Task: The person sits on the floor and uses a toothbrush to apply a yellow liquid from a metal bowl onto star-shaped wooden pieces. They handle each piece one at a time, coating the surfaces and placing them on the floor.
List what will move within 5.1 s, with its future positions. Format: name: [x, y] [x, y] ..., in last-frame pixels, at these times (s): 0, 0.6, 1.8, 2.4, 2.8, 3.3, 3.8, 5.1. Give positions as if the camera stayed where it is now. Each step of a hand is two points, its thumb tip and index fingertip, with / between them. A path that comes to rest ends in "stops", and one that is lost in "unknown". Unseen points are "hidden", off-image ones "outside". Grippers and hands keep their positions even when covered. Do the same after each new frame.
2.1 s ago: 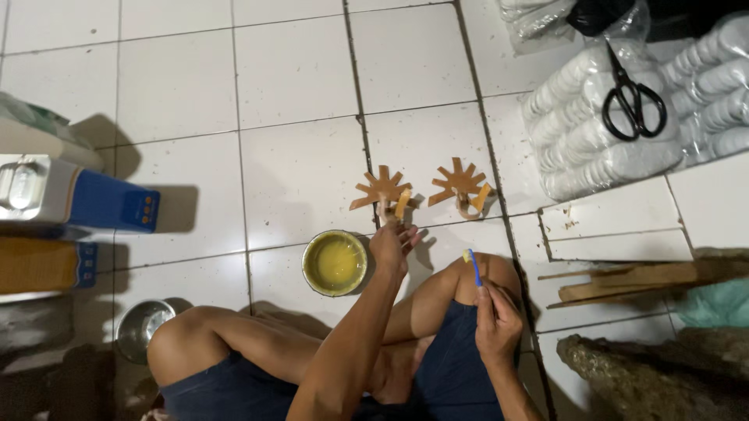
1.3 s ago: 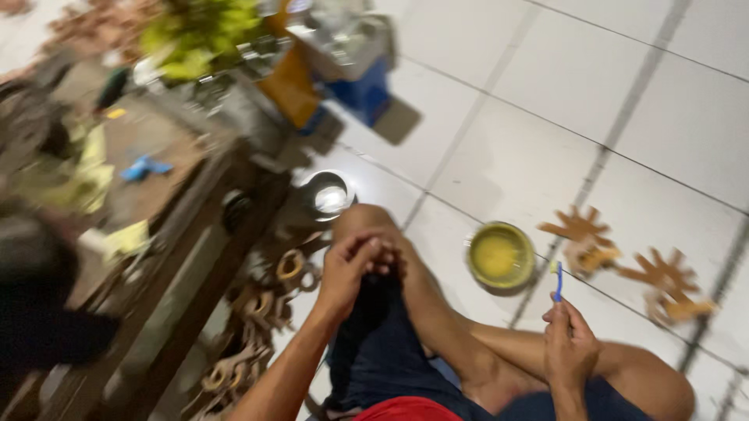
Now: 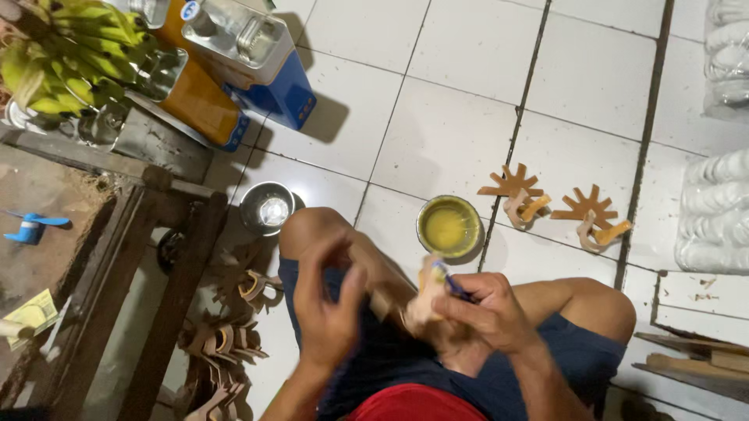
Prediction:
blue toothbrush: [453, 284] [452, 272] [470, 287] [488, 254] [488, 232] [478, 239] [543, 270] [493, 267]
tan star-shaped piece with strap: [421, 302] [428, 300] [440, 322] [437, 295] [386, 251] [366, 278] [433, 315] [424, 314]
left hand: [375, 278]/[368, 252] [403, 276]/[411, 265] [425, 281]/[429, 275] [404, 268]/[387, 231] [372, 267]/[373, 243] [346, 256]/[344, 235] [432, 263]/[442, 254] [418, 257]/[426, 270]
right hand: [438, 299]/[442, 308] [429, 289]/[440, 267] [448, 303]/[447, 296] [458, 274]/[457, 267] [484, 250]/[468, 244] [505, 253]/[505, 250] [562, 294]/[556, 279] [485, 307]/[478, 271]

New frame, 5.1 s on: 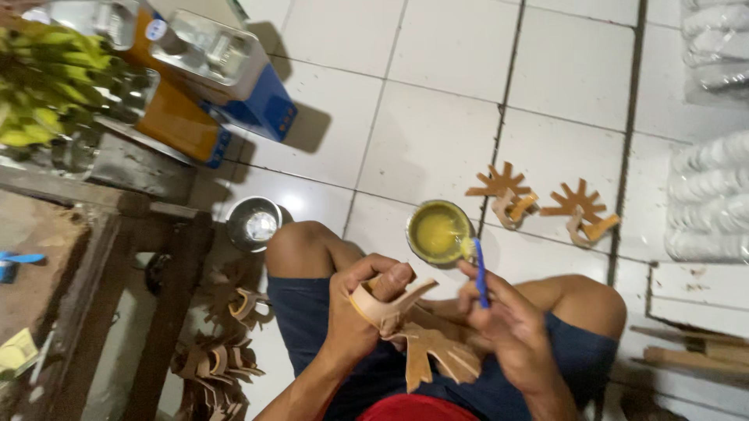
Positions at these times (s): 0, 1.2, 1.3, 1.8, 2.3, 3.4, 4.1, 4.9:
blue toothbrush: [480, 275] [472, 273] [472, 284] [473, 246] [451, 239] [498, 291] [505, 287] [552, 260]
tan star-shaped piece with strap: [412, 327] [422, 333] [421, 335] [420, 335] [372, 305] [418, 340] [410, 326] [399, 320]
left hand: [401, 270]/[411, 283] [419, 279]/[432, 267] [418, 278]/[433, 268] [413, 287]/[421, 272] [368, 304]/[372, 284] [413, 341]/[438, 315] [411, 345]/[432, 308] [393, 321]/[411, 301]
right hand: [474, 316]/[465, 279] [489, 298]/[484, 276] [486, 299]/[480, 277] [485, 267]/[482, 248] [463, 251]/[459, 243] [511, 313]/[500, 289] [525, 305]/[517, 285] [558, 290]/[549, 281]

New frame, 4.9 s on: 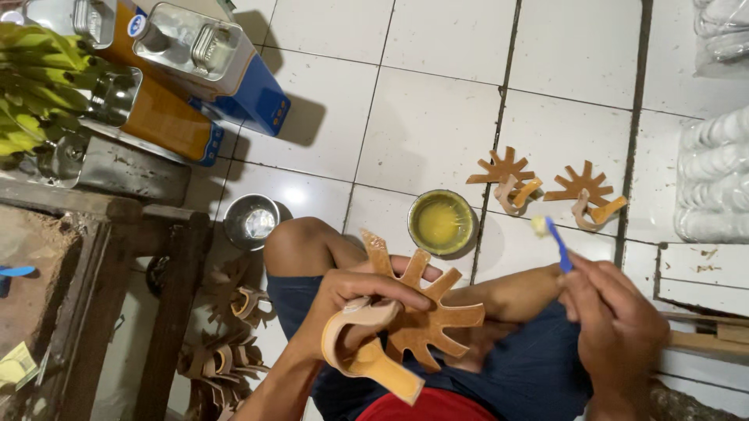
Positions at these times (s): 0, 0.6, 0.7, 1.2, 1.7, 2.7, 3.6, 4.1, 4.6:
blue toothbrush: [561, 249] [493, 291] [509, 262] [475, 278] [527, 270] [492, 290] [497, 286] [484, 284] [478, 295]
tan star-shaped piece with strap: [404, 322] [415, 326] [414, 326] [424, 335] [435, 311] [412, 323] [403, 309] [405, 314] [404, 317]
left hand: [397, 323]/[416, 301] [407, 315]/[431, 301] [410, 317]/[431, 302] [417, 358]/[441, 319] [436, 319]/[448, 299] [414, 326]/[423, 315] [416, 315]/[426, 292] [413, 319]/[432, 283] [406, 322]/[427, 285]
right hand: [568, 280]/[558, 271] [525, 307]/[514, 282] [530, 286]/[524, 264] [504, 285]/[491, 264] [491, 299]/[489, 288] [521, 316]/[508, 284] [520, 310]/[512, 286] [506, 310]/[496, 289] [501, 317]/[492, 298]

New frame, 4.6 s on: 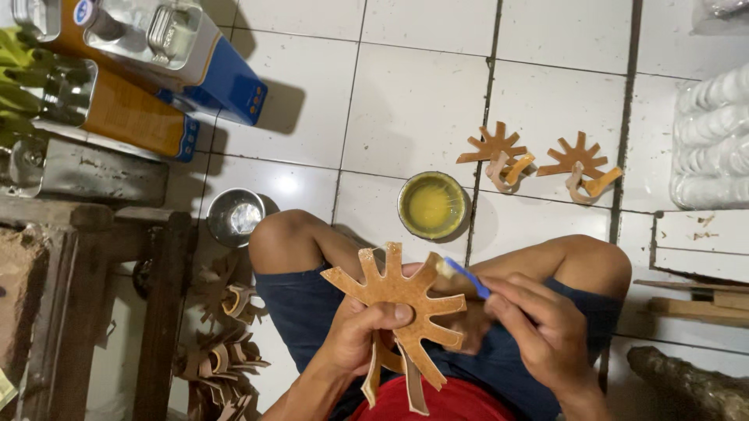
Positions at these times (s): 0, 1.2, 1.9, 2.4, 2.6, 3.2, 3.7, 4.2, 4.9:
blue toothbrush: [472, 280] [560, 255] [510, 278] [501, 245] [454, 225] [550, 222] [491, 260] [507, 233] [463, 263]
tan star-shaped piece with strap: [397, 308] [390, 286] [384, 279] [381, 275] [370, 268] [354, 253] [375, 250] [378, 246] [368, 238]
left hand: [398, 313]/[419, 273] [389, 279]/[403, 252] [384, 274]/[402, 253] [378, 264]/[406, 268] [361, 266]/[384, 258] [356, 249]/[387, 258] [384, 245]/[415, 251] [386, 239]/[419, 261] [413, 267]/[401, 256]
right hand: [497, 301]/[486, 282] [564, 283]/[557, 267] [533, 301]/[529, 281] [516, 269]/[514, 245] [464, 237]/[461, 220] [561, 237]/[560, 230] [506, 273]/[500, 255] [523, 261]/[518, 238] [482, 282]/[481, 263]

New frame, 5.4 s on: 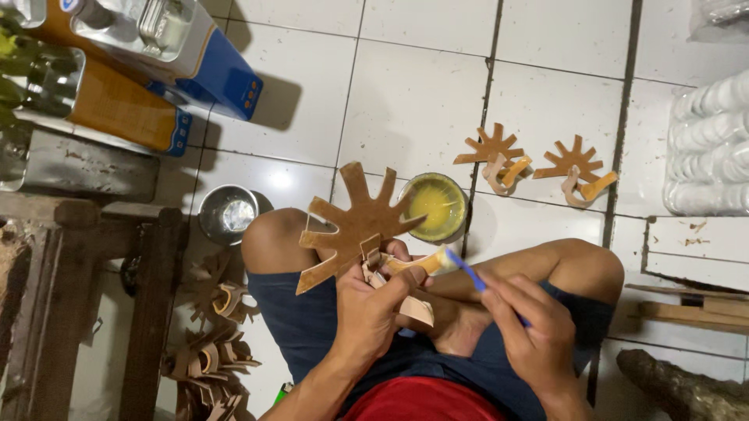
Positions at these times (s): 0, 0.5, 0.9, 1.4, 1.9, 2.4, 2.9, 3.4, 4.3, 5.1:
blue toothbrush: [472, 275] [553, 240] [544, 239] [539, 237] [534, 231] [470, 189] [504, 201] [327, 261] [366, 264] [370, 244]
tan star-shaped piece with strap: [370, 237] [402, 155] [422, 145] [425, 139] [419, 139] [411, 134] stops
tan star-shaped piece with strap: [222, 298] [222, 298] [222, 298] [222, 298] [222, 298] [222, 298] [218, 289] [275, 262] [337, 284] [350, 286]
left hand: [416, 271]/[404, 258] [375, 156]/[392, 161] [367, 164]/[373, 166] [410, 152]/[407, 156] [408, 156]/[395, 156] [323, 251]/[326, 236] [218, 286]/[211, 274] [265, 290]/[243, 273] [320, 264]/[327, 253] [325, 268]/[332, 248]
right hand: [489, 292]/[487, 269] [558, 259]/[554, 250] [549, 261]/[546, 250] [545, 258]/[543, 247] [536, 249]/[537, 241] [457, 196]/[456, 179] [485, 209]/[484, 198] [319, 291]/[323, 289] [357, 279]/[348, 248] [356, 277]/[365, 228]

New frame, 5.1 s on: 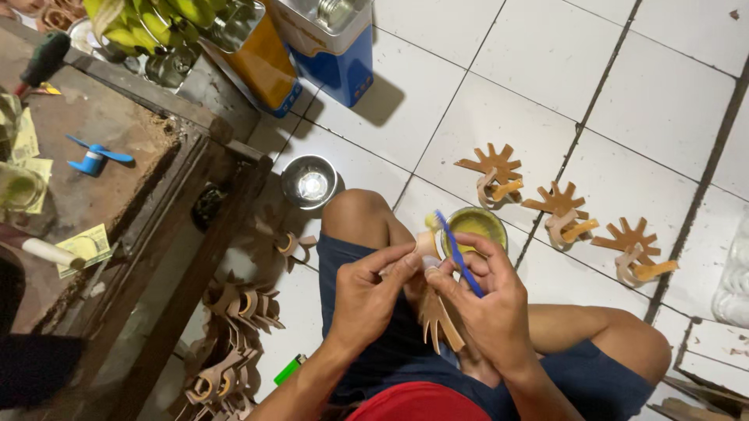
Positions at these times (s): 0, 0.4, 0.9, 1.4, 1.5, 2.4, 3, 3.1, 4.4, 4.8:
blue toothbrush: [456, 254] [458, 252] [466, 276] [468, 252] [472, 256] [533, 275] [533, 271] [529, 262] [529, 295] [503, 287]
tan star-shaped piece with strap: [431, 284] [433, 280] [444, 299] [428, 310] [427, 313] [466, 297] [465, 293] [459, 299] [471, 345] [464, 346]
left hand: [412, 261]/[418, 247] [420, 264]/[421, 249] [417, 271]/[425, 261] [433, 286]/[430, 250] [421, 278]/[419, 245] [446, 297]/[455, 290] [439, 295]/[444, 293] [436, 299]/[449, 301] [476, 305]/[487, 296] [488, 303]/[476, 305]
right hand: [435, 278]/[455, 238] [434, 274]/[460, 234] [443, 287]/[466, 248] [468, 275]/[459, 254] [458, 275]/[451, 261] [500, 285]/[501, 282] [500, 275]/[502, 272] [498, 274]/[496, 270] [493, 296]/[500, 293] [472, 313]/[484, 299]

